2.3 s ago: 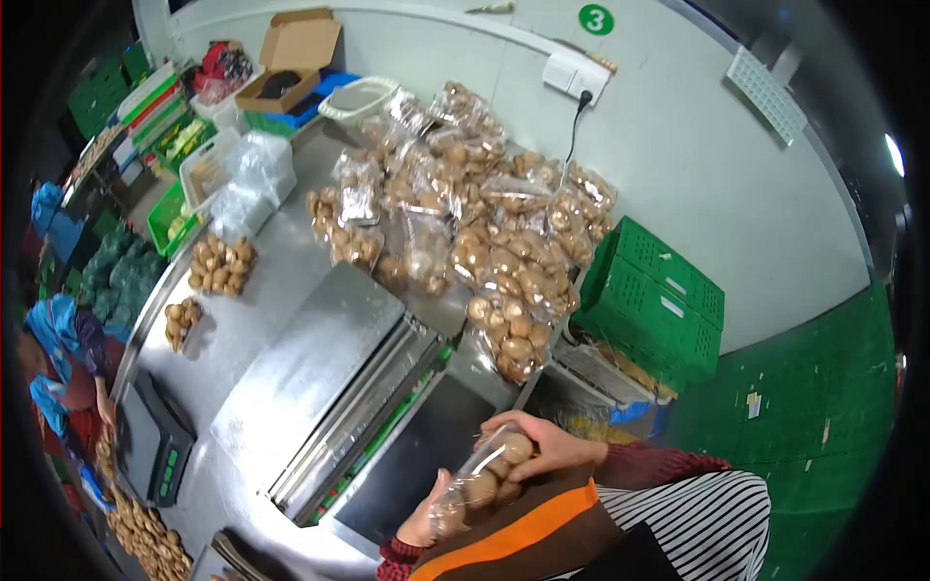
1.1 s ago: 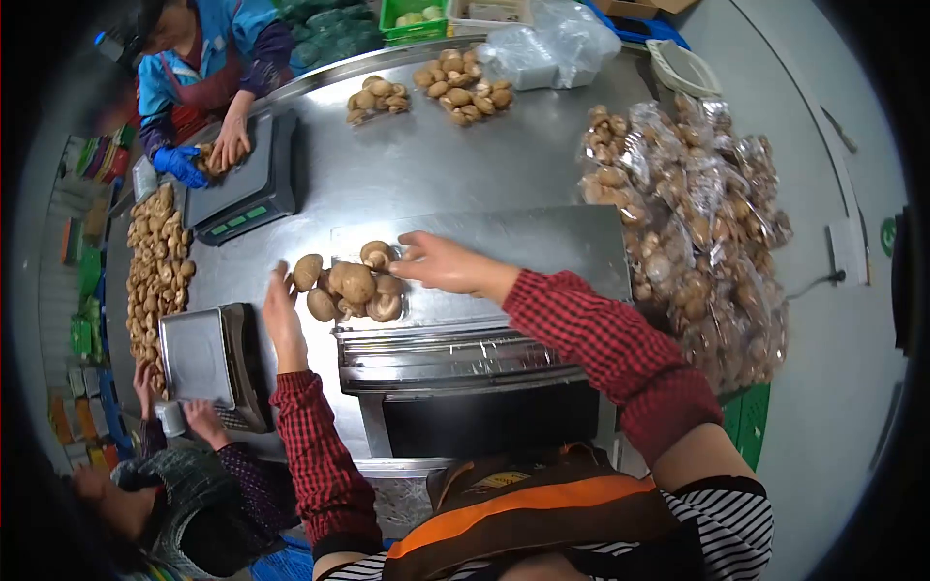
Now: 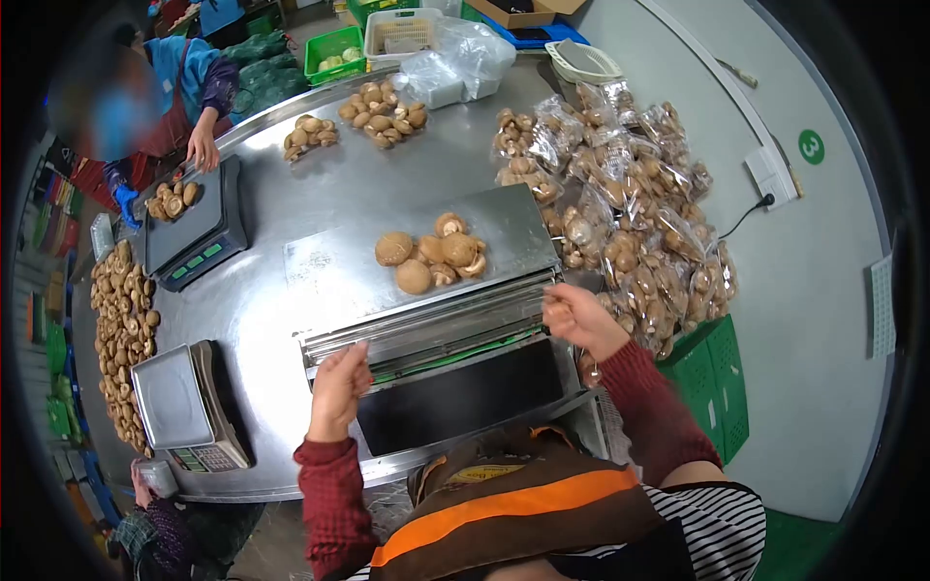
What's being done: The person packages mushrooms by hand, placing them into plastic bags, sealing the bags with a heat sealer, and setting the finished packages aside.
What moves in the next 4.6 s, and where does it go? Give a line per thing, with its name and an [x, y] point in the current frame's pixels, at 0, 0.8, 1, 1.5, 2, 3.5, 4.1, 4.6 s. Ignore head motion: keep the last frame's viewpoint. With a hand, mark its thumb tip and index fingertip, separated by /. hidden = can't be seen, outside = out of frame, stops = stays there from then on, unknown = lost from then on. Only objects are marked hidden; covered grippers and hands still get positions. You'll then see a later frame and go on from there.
clear tray of mushrooms: [432, 256] [436, 265] [428, 268] [452, 322] [507, 406] [724, 229] hidden hidden
clear tray of mushrooms: hidden hidden hidden hidden hidden [406, 249] [306, 242] [402, 235]
left hand: [364, 339]/[360, 362] [418, 308]/[385, 242] [406, 302]/[379, 256] [393, 324]/[391, 343] [443, 403]/[442, 398] [529, 351]/[532, 351] [344, 283]/[264, 279] [416, 271]/[371, 221]
right hand: [541, 283]/[550, 304] [463, 209]/[478, 229] [485, 232]/[498, 247] [533, 278]/[527, 294] [567, 382]/[569, 390] [741, 251]/[729, 245] [330, 213]/[326, 181] [392, 235]/[407, 213]

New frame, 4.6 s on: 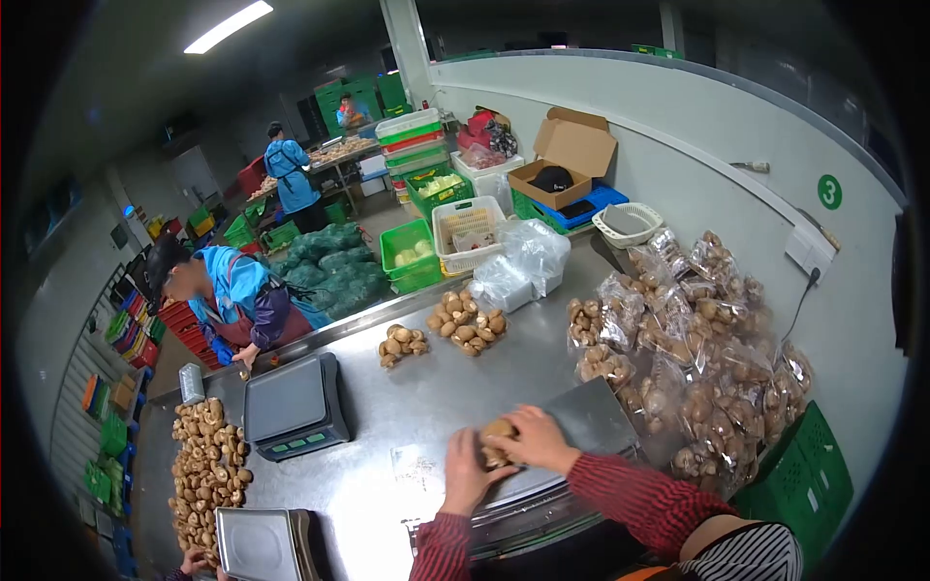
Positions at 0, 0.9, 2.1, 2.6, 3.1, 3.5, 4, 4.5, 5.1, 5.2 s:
clear tray of mushrooms: [498, 444] [531, 452] [533, 456] [534, 462] [578, 553] [613, 574] [605, 567] outside outside outside
left hand: [512, 470]/[471, 433] [487, 520]/[478, 533] [523, 491]/[488, 449] [484, 488]/[483, 492] [518, 560]/[514, 570] [560, 576]/outside [547, 557]/[542, 568] [599, 569]/[596, 573] outside [624, 566]/[638, 568]
right hand: [490, 444]/[501, 423] [613, 470]/[621, 473] [573, 432]/[592, 432] [595, 414]/[588, 423] [648, 523]/[642, 533] [674, 545]/[668, 555] [675, 549]/[672, 562] [637, 575]/[627, 571] outside/[653, 574] [672, 549]/[660, 542]

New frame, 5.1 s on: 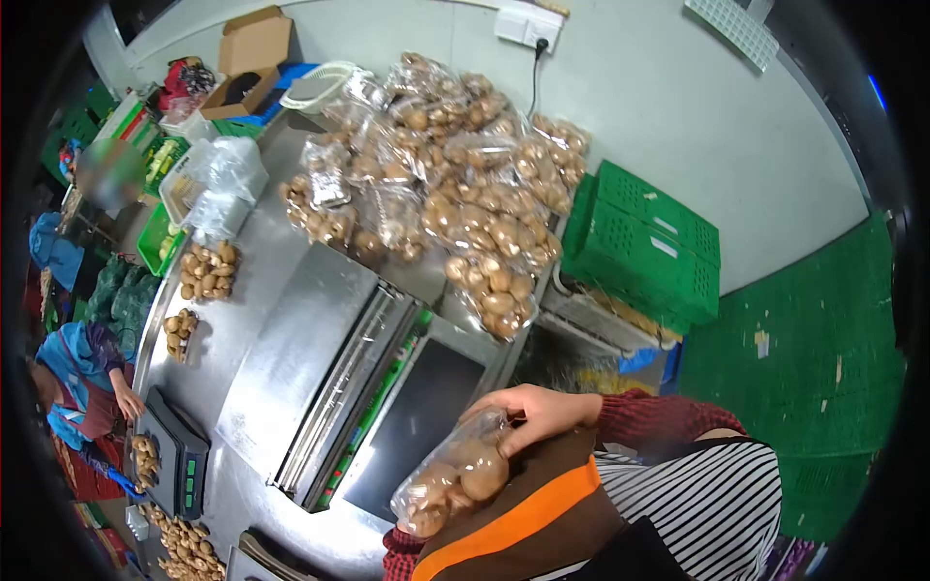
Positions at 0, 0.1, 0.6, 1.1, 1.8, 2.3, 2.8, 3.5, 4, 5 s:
clear tray of mushrooms: [455, 475] [449, 437] [388, 198] hidden hidden hidden hidden hidden hidden hidden
clear tray of mushrooms: [221, 273] [221, 273] [221, 273] [221, 273] [227, 285] [296, 354] [294, 355] [294, 355] [304, 353] [416, 412]
left hand: [437, 441]/[459, 434] [426, 421]/[453, 412] [237, 386]/[250, 378] [201, 299]/[207, 305] [195, 300]/[210, 307] [254, 382]/[269, 385] [304, 447]/[307, 462] [218, 365]/[221, 357] [295, 389]/[254, 376] [351, 453]/[365, 473]
right hand: [496, 435]/[467, 415] [476, 377]/[460, 372] [401, 157]/[386, 178] [230, 237]/[245, 244] [235, 246]/[242, 255] [314, 306]/[331, 300] [369, 323]/[386, 315] [276, 236]/[268, 253] [284, 296]/[316, 294] [440, 354]/[450, 366]

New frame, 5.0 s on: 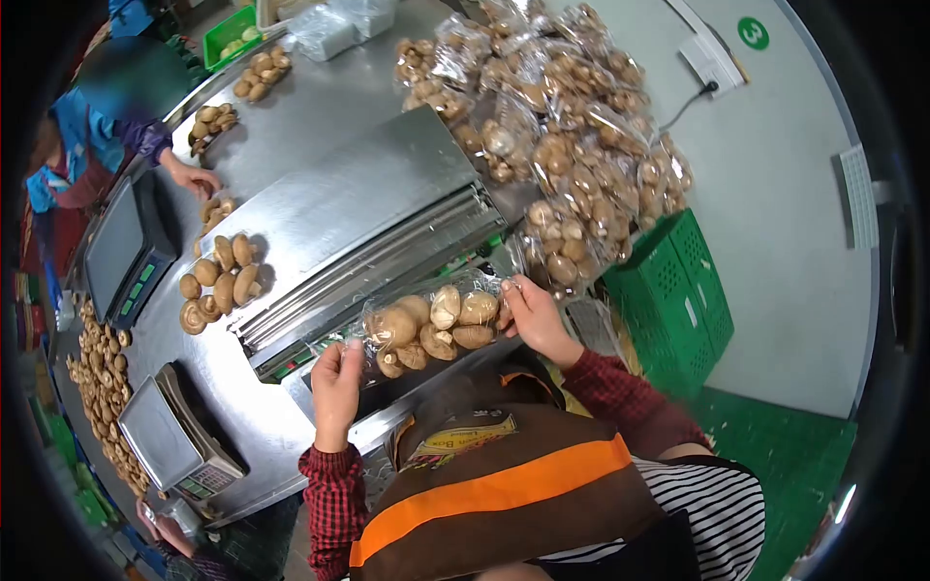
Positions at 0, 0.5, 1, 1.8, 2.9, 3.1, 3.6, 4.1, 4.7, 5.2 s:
clear tray of mushrooms: [432, 327] [480, 340] [469, 404] [438, 90] stops
clear tray of mushrooms: [219, 282] [219, 282] [219, 282] [221, 274] [337, 202] [337, 202] [349, 216] [358, 216] [418, 314] [463, 339]
left hand: [356, 341]/[357, 369] [443, 315]/[437, 326] [469, 369]/[495, 382] [186, 281]/[183, 273] [289, 312]/[295, 336] [178, 292]/[196, 311] [331, 259]/[287, 205] [293, 257]/[297, 260] [344, 339]/[347, 361] [436, 322]/[432, 330]
right hand: [504, 286]/[502, 302] [526, 336]/[515, 337] [555, 370]/[533, 347] [232, 269]/[236, 215] [469, 204]/[481, 217] [467, 97]/[481, 121] [364, 131]/[369, 151] [402, 168]/[406, 167] [493, 277]/[493, 292] [524, 324]/[518, 322]

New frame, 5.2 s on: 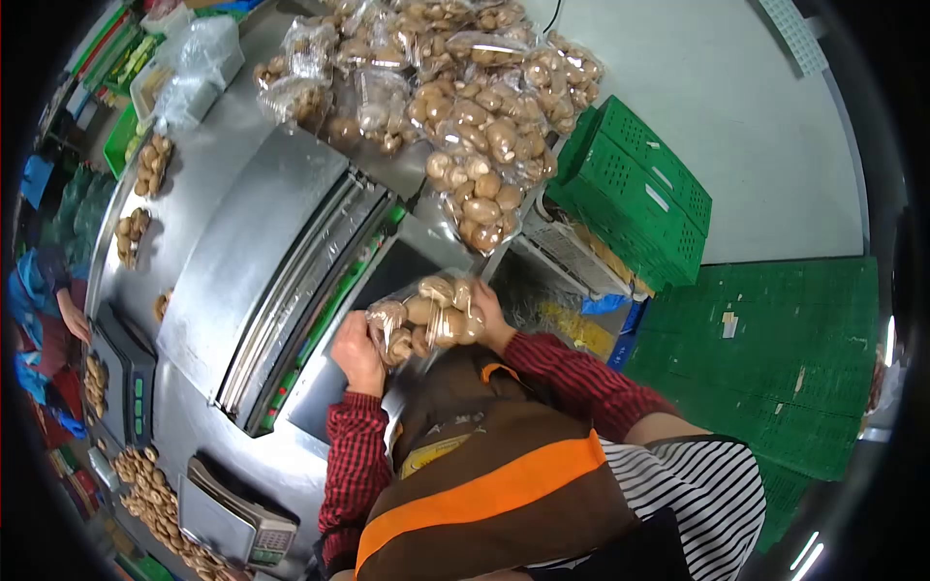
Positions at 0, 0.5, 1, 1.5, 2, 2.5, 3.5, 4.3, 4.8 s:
clear tray of mushrooms: [426, 318] [434, 382] [295, 101] stops
clear tray of mushrooms: [96, 383] [96, 383] [96, 383] [96, 383] [191, 307] [236, 264] [237, 264] [266, 268] [394, 348]
left hand: [370, 319]/[370, 329] [385, 387]/[422, 356] [150, 407]/[150, 397] [156, 432]/[163, 413] [151, 349]/[162, 335] [193, 357]/[197, 361] [230, 311]/[183, 291] [213, 320]/[236, 332] [324, 375]/[328, 393]
right hand: [464, 283]/[460, 282] [451, 355]/[428, 318] [238, 122]/[232, 144] [144, 259]/[158, 273] [177, 250]/[188, 260] [317, 194]/[334, 188] [221, 188]/[238, 202] [291, 192]/[298, 204] [448, 280]/[458, 289]

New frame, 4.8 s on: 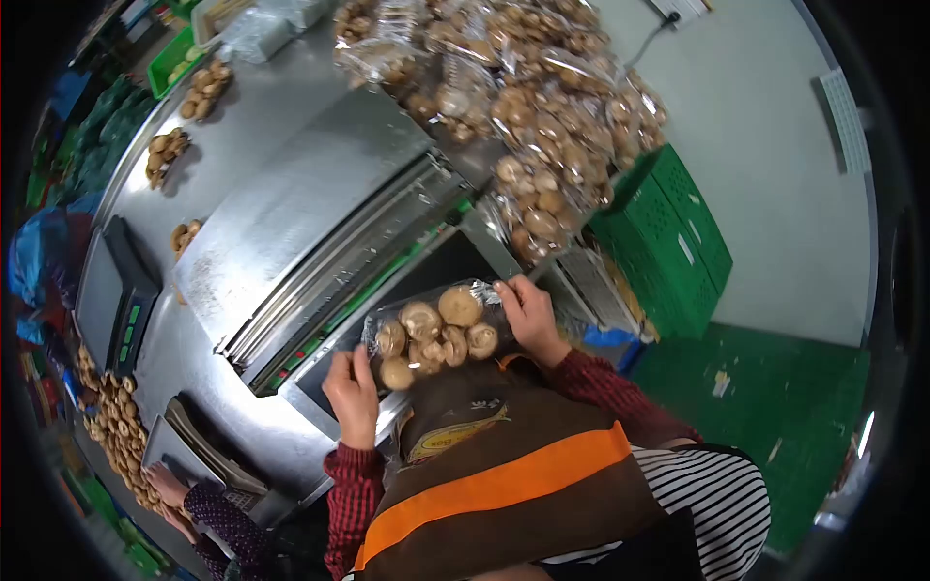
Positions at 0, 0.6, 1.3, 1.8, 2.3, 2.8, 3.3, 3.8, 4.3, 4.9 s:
clear tray of mushrooms: [433, 336] [510, 405] [664, 89] hidden hidden hidden hidden hidden hidden hidden
clear tray of mushrooms: [185, 240] [185, 240] [185, 240] [185, 240] [185, 240] [155, 219] [283, 209] [280, 206] [280, 206] [283, 214]
left hand: [358, 348]/[357, 367] [466, 366]/[481, 359] [491, 217]/[490, 217] [314, 252]/[317, 242] [174, 322]/[183, 311] [118, 246]/[137, 240] [202, 228]/[227, 227] [275, 317]/[268, 336] [154, 240]/[162, 213] [228, 216]/[229, 226]
right hand: [502, 282]/[508, 293] [509, 360]/[483, 352] [684, 95]/[690, 97] [574, 30]/[572, 28] [188, 203]/[199, 206] [151, 180]/[177, 176] [292, 154]/[326, 151] [398, 203]/[421, 196] [307, 45]/[289, 70] [276, 137]/[314, 141]

